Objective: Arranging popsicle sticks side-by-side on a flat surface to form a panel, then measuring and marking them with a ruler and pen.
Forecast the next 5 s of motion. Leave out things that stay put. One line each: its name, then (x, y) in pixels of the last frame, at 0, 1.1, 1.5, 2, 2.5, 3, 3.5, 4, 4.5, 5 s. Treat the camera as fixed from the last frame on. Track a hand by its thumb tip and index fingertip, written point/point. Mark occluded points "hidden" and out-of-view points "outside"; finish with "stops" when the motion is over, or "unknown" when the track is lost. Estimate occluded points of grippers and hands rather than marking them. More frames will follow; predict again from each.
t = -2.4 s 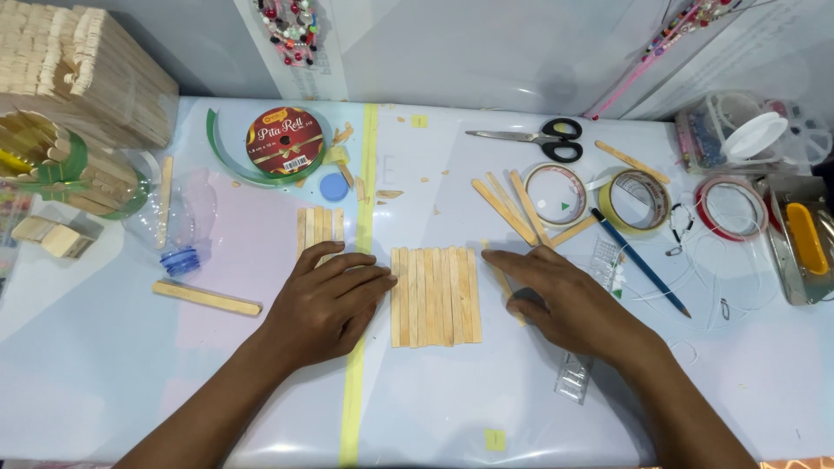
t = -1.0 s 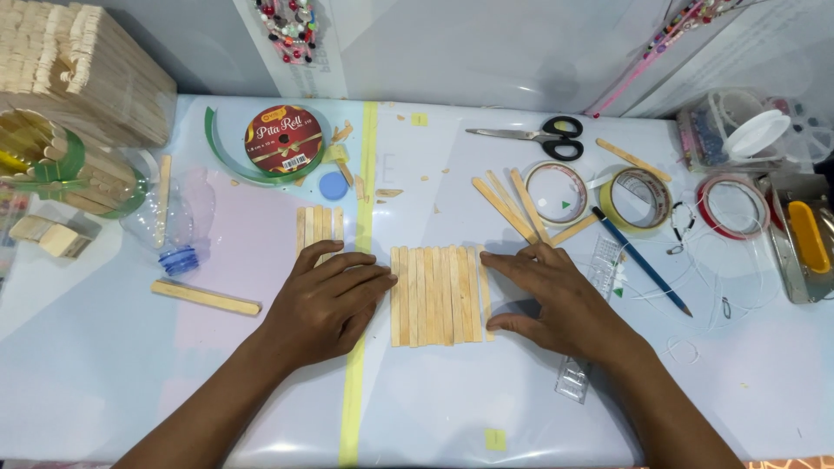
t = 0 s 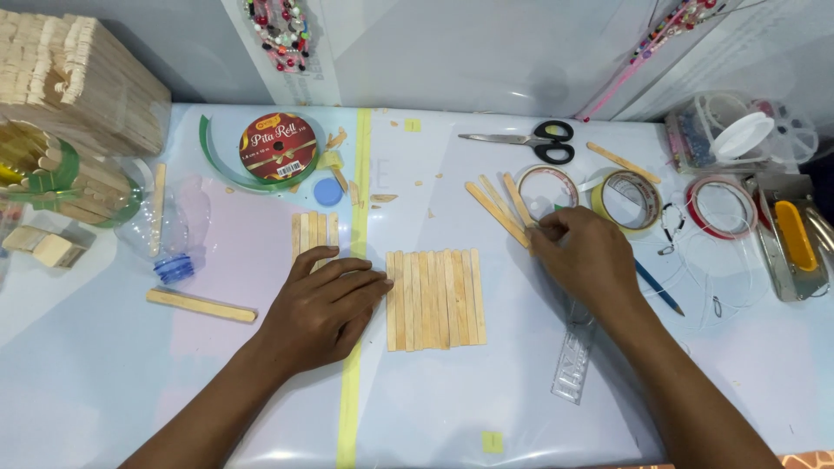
tan popsicle stick: (520, 206) (509, 287) (505, 284) (490, 295) (486, 296) stops
orange-tinted popsicle stick: (496, 214) (496, 214) (496, 214) (496, 214) (496, 214) (496, 214) (500, 212) (505, 211) (502, 219) (422, 259)
left hand: (374, 299)/(390, 289) (374, 298)/(390, 290) (374, 298)/(390, 290) (374, 298)/(390, 290) (374, 298)/(390, 290) (374, 297)/(390, 287) (375, 297)/(389, 287) (376, 298)/(388, 288) (378, 292)/(392, 284) (438, 264)/(442, 278)
right hand: (529, 234)/(542, 227) (526, 289)/(520, 255) (508, 309)/(505, 254) (496, 324)/(488, 250) (493, 327)/(481, 253) (490, 328)/(476, 257) (519, 245)/(526, 232) (526, 241)/(531, 238) (519, 260)/(521, 256) (456, 305)/(451, 292)

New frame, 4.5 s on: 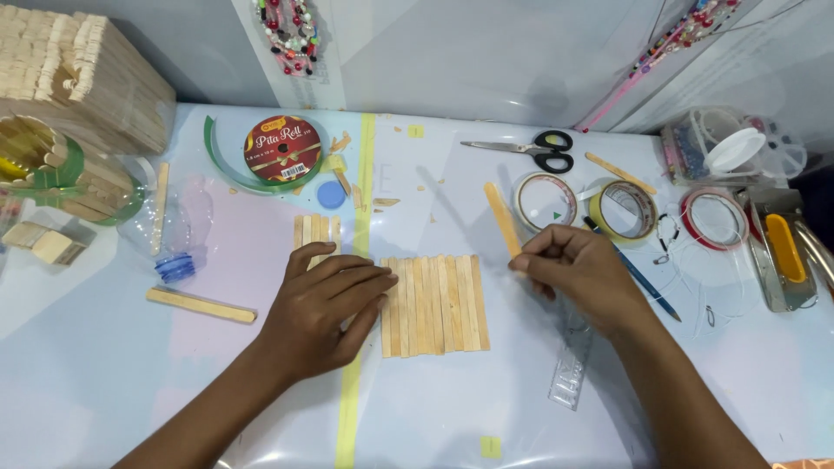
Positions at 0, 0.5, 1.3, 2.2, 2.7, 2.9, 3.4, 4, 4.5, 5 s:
orange-tinted popsicle stick: (504, 224) (427, 262) (358, 291) (364, 304) (362, 294) (363, 294) (366, 297) (358, 302) (351, 305) (363, 309)
pale popsicle stick: hidden (438, 259) (509, 297) (502, 303) (499, 304) stops
left hand: (381, 294)/(395, 286) (443, 266)/(446, 280) (358, 288)/(349, 230) (356, 300)/(355, 280) (349, 307)/(334, 320) (354, 307)/(338, 320) (360, 312)/(339, 326) (322, 312)/(327, 332) (345, 303)/(368, 263) (367, 327)/(370, 274)
right hand: (519, 264)/(521, 261) (458, 308)/(453, 295) (517, 322)/(517, 302) (518, 307)/(514, 275) (503, 322)/(498, 287) (502, 321)/(499, 287) (498, 318)/(498, 279) (499, 320)/(500, 283) (502, 337)/(491, 269) (497, 340)/(488, 264)

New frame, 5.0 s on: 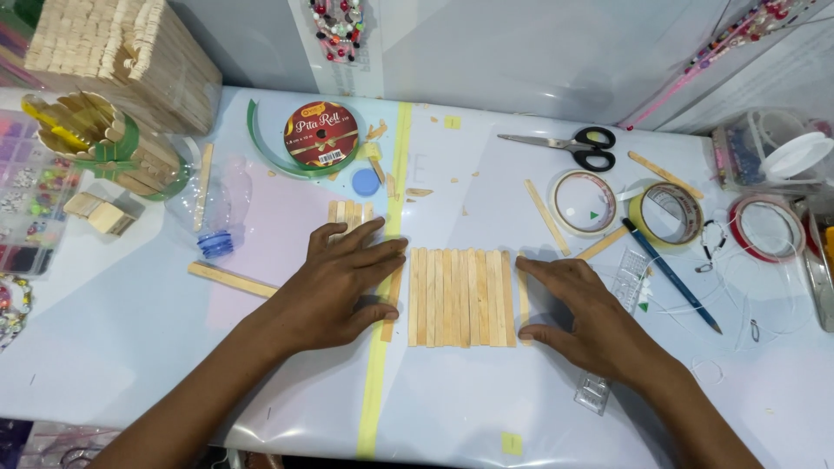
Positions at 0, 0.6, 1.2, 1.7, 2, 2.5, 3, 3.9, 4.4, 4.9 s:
light wooden popsicle stick: (547, 216) (547, 216) (547, 216) (547, 216) (551, 219) (539, 223) (537, 272) (532, 297) stops
left hand: (396, 314)/(401, 261) (406, 317)/(414, 259) (411, 319)/(414, 263) (413, 323)/(412, 269) (412, 313)/(414, 261) (412, 305)/(416, 254) (404, 295)/(410, 252) (406, 299)/(413, 258) stops
right hand: (524, 337)/(520, 260) (523, 336)/(515, 265) (526, 333)/(520, 262) (527, 331)/(520, 261) (581, 261)/(585, 247) (564, 253)/(569, 250) (553, 312)/(554, 295) (536, 331)/(534, 254) (533, 332)/(528, 254) (531, 331)/(526, 253)

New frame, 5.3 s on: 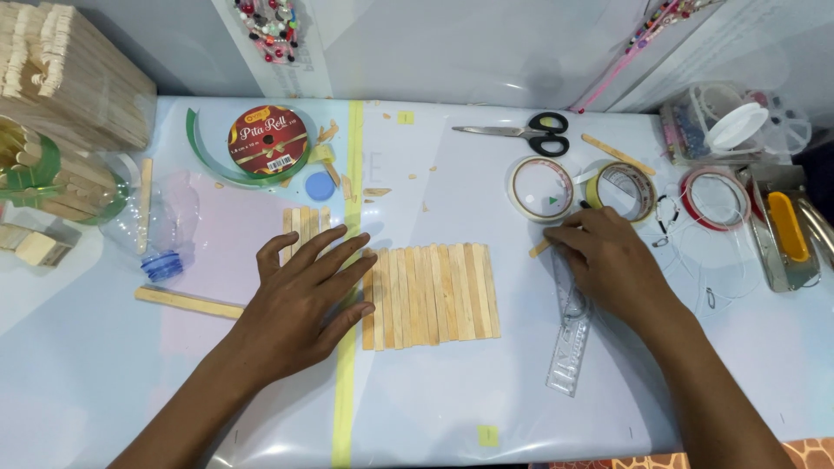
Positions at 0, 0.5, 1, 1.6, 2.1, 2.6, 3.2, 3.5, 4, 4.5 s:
golden popsicle stick: (555, 236) (553, 228) (516, 285) (509, 289) (500, 291) stops
clear plastic ruler: (573, 319) (573, 319) (573, 319) (573, 319) (573, 319) (573, 319) (575, 320) (571, 297) (570, 296) (563, 299)
left hand: (367, 304)/(373, 261) (363, 302)/(366, 259) (361, 301)/(364, 258) (362, 300)/(367, 258) (362, 301)/(365, 258) (361, 302)/(366, 259) (354, 302)/(359, 261) (351, 306)/(355, 268) stops
right hand: (564, 247)/(549, 229) (555, 234)/(555, 230) (525, 269)/(527, 249) (515, 311)/(505, 231) (504, 312)/(497, 231) (511, 301)/(505, 228) (565, 340)/(592, 304) (591, 344)/(610, 318) (588, 339)/(614, 333) (593, 335)/(611, 315)

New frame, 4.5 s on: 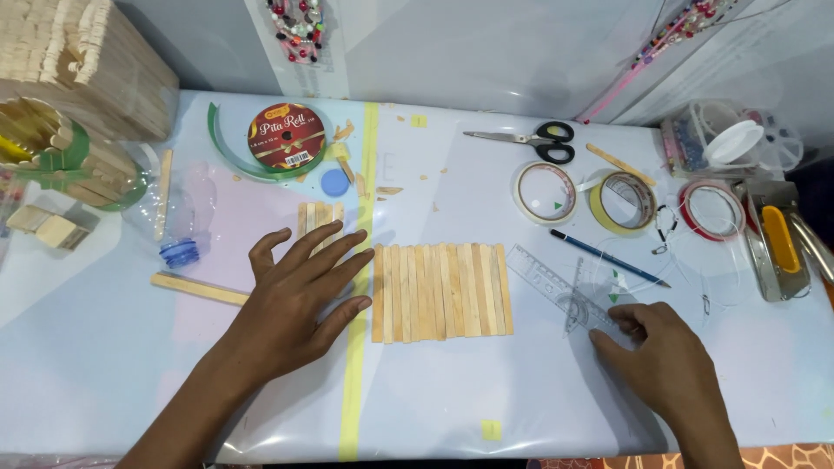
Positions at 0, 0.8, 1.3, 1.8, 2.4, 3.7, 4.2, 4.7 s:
clear plastic ruler: (569, 297) (573, 295) (567, 288) (589, 285) (456, 362) (458, 338) (460, 334) (460, 345)
left hand: (364, 299)/(370, 259) (497, 323)/(504, 284) (517, 336)/(507, 293) (497, 306)/(508, 265) (409, 375)/(404, 371) (389, 348)/(387, 344) (389, 341)/(387, 340) (392, 349)/(390, 346)
right hand: (596, 334)/(612, 316) (596, 329)/(612, 305) (556, 295)/(570, 272) (571, 293)/(584, 274) (507, 367)/(501, 359) (534, 340)/(531, 330) (535, 336)/(534, 325) (535, 350)/(527, 339)

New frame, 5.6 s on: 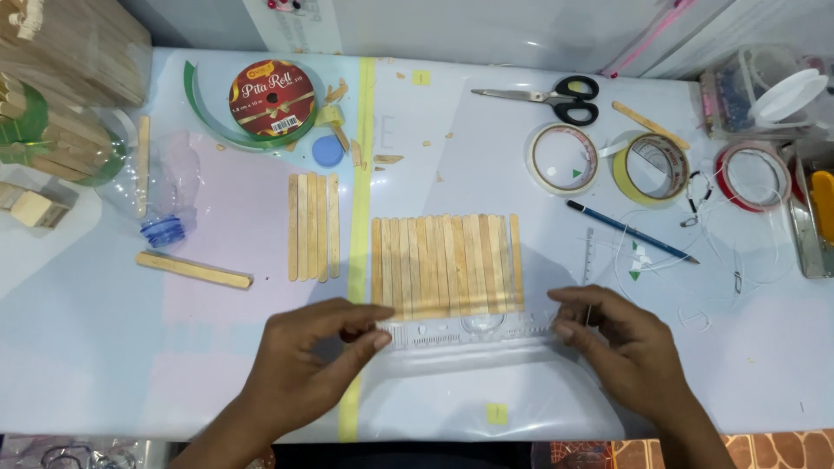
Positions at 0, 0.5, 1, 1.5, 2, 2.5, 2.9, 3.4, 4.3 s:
clear plastic ruler: (474, 327) (490, 241) (446, 209) (444, 215) (448, 220) (452, 231) (458, 256) (455, 267) (453, 272)
left hand: (386, 338)/(391, 313) (372, 241)/(375, 223) (325, 229)/(328, 215) (324, 233)/(328, 219) (330, 234)/(336, 221) (340, 240)/(345, 225) (360, 255)/(365, 242) (369, 291)/(376, 257) (364, 299)/(373, 260)
right hand: (561, 329)/(553, 298) (657, 207)/(591, 207) (550, 281)/(533, 233) (541, 282)/(530, 235) (539, 277)/(531, 236) (543, 273)/(535, 244) (557, 264)/(556, 230) (539, 287)/(535, 246) (532, 291)/(528, 255)

